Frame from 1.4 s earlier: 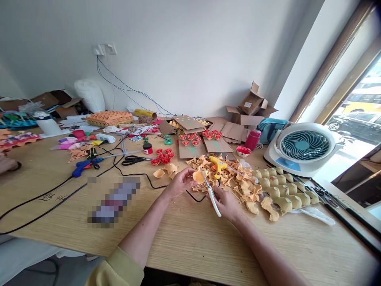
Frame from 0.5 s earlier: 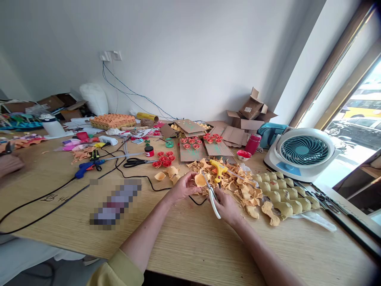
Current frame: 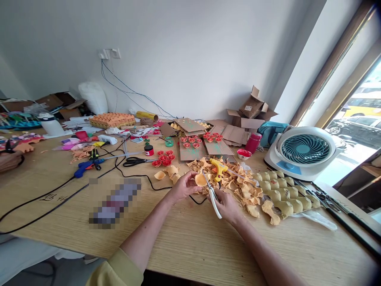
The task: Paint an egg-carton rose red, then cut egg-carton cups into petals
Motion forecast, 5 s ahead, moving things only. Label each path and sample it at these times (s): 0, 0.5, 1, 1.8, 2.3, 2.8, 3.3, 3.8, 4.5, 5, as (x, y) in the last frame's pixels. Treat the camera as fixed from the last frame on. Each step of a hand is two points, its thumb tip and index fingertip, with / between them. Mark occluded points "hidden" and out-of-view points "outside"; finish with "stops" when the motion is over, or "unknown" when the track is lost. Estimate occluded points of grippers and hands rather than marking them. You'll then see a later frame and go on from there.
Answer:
orange egg-carton cup: (201, 180) (200, 179) (199, 179) (198, 178) (196, 177) (194, 174) (189, 171) (193, 173) stops
left hand: (203, 189)/(200, 178) (203, 190)/(200, 177) (202, 187)/(200, 177) (199, 185)/(199, 179) (195, 183)/(197, 178) (197, 181)/(195, 176) (194, 176)/(192, 173) (198, 179)/(195, 174) stops

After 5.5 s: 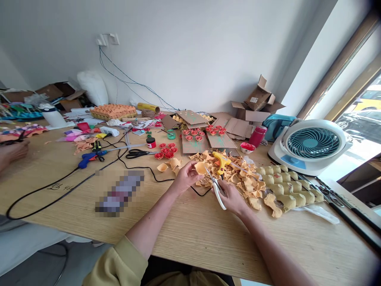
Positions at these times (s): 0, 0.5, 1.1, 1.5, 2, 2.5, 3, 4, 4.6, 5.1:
orange egg-carton cup: (201, 168) (204, 172) (202, 170) (202, 171) (203, 173) (198, 171) (168, 152) (162, 166) stops
orange egg-carton cup: (176, 167) (176, 167) (176, 167) (176, 167) (176, 167) (176, 167) (176, 167) (176, 167) (180, 173) (195, 172)
left hand: (206, 178)/(200, 166) (210, 183)/(204, 171) (206, 178)/(203, 168) (206, 180)/(202, 171) (206, 181)/(204, 172) (198, 172)/(202, 168) (174, 155)/(168, 149) (165, 170)/(162, 162) (183, 175)/(187, 168) (193, 167)/(198, 169)

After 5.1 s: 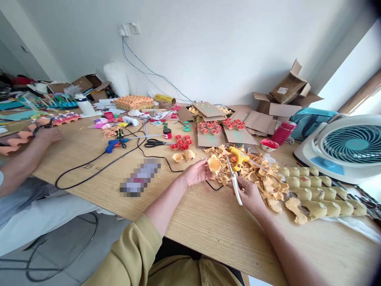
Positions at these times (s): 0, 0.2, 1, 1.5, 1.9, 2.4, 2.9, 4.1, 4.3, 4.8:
white-handled scissors: (235, 181) (233, 182) (231, 186) (231, 187) (232, 188) (230, 187) (229, 187) (229, 183) (228, 183) (227, 186)
orange egg-carton cup: (214, 164) (216, 164) (225, 167) (228, 170) (231, 170) (229, 169) (232, 173) (226, 160) (223, 163) (222, 167)
left hand: (209, 160)/(214, 163) (209, 161)/(214, 160) (213, 169)/(214, 162) (213, 172)/(213, 165) (212, 174)/(214, 164) (210, 170)/(213, 163) (214, 173)/(215, 167) (213, 166)/(215, 164) stops

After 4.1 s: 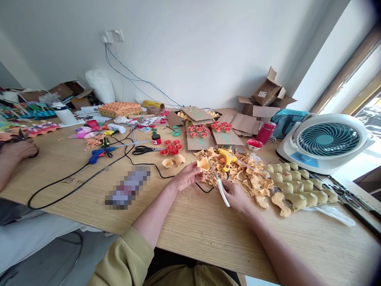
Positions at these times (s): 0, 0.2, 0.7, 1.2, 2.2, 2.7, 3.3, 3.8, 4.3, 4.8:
orange egg-carton cup: (204, 164) (202, 167) (203, 171) (205, 167) (207, 168) (207, 167) (208, 170) (208, 169) (208, 172) (207, 169)
left hand: (202, 169)/(204, 167) (202, 169)/(203, 169) (202, 167)/(204, 170) (208, 174)/(206, 162) (210, 177)/(209, 165) (209, 176)/(208, 165) (211, 178)/(210, 168) (209, 177)/(210, 168) (210, 179)/(210, 170) (204, 171)/(206, 170)

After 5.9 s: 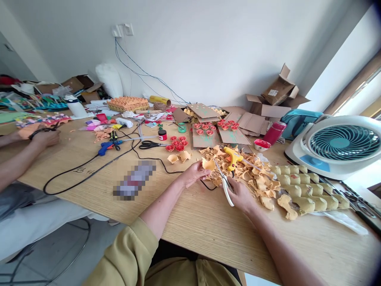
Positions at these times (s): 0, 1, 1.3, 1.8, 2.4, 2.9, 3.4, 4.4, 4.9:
orange egg-carton cup: (208, 164) (210, 167) (212, 171) (212, 173) (211, 168) (209, 164) stops
left hand: (214, 172)/(210, 168) (213, 175)/(213, 169) (215, 180)/(217, 171) (214, 182)/(216, 171) (213, 177)/(214, 168) (213, 171)/(212, 168) (212, 169)/(208, 163) (215, 174)/(211, 163) (210, 169)/(211, 163)

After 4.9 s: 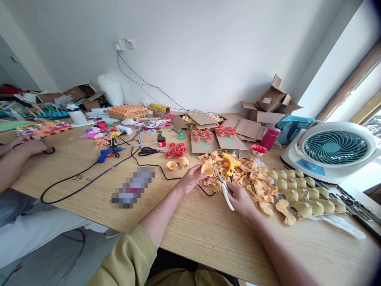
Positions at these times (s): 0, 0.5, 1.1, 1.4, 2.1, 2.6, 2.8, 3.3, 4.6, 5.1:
white-handled scissors: (223, 188) (224, 188) (224, 191) (224, 192) (223, 195) (221, 196) (221, 198) (221, 199) (219, 201) (224, 192)
orange egg-carton cup: (207, 168) (210, 171) (212, 177) (211, 176) (206, 181) (206, 183) (206, 184) (206, 185) (204, 189) (198, 171)
left hand: (208, 175)/(209, 169) (209, 176)/(210, 172) (211, 181)/(214, 176) (210, 180)/(213, 176) (203, 183)/(208, 180) (202, 185)/(208, 182) (203, 187)/(208, 184) (202, 185)/(208, 185) (197, 188)/(206, 188) (193, 174)/(202, 168)
right hand: (220, 189)/(227, 196) (221, 190)/(226, 196) (220, 193)/(228, 199) (220, 193)/(228, 199) (218, 197)/(227, 204) (216, 197)/(223, 203) (216, 199)/(226, 206) (218, 200)/(227, 207) (215, 202)/(224, 208) (221, 194)/(230, 201)

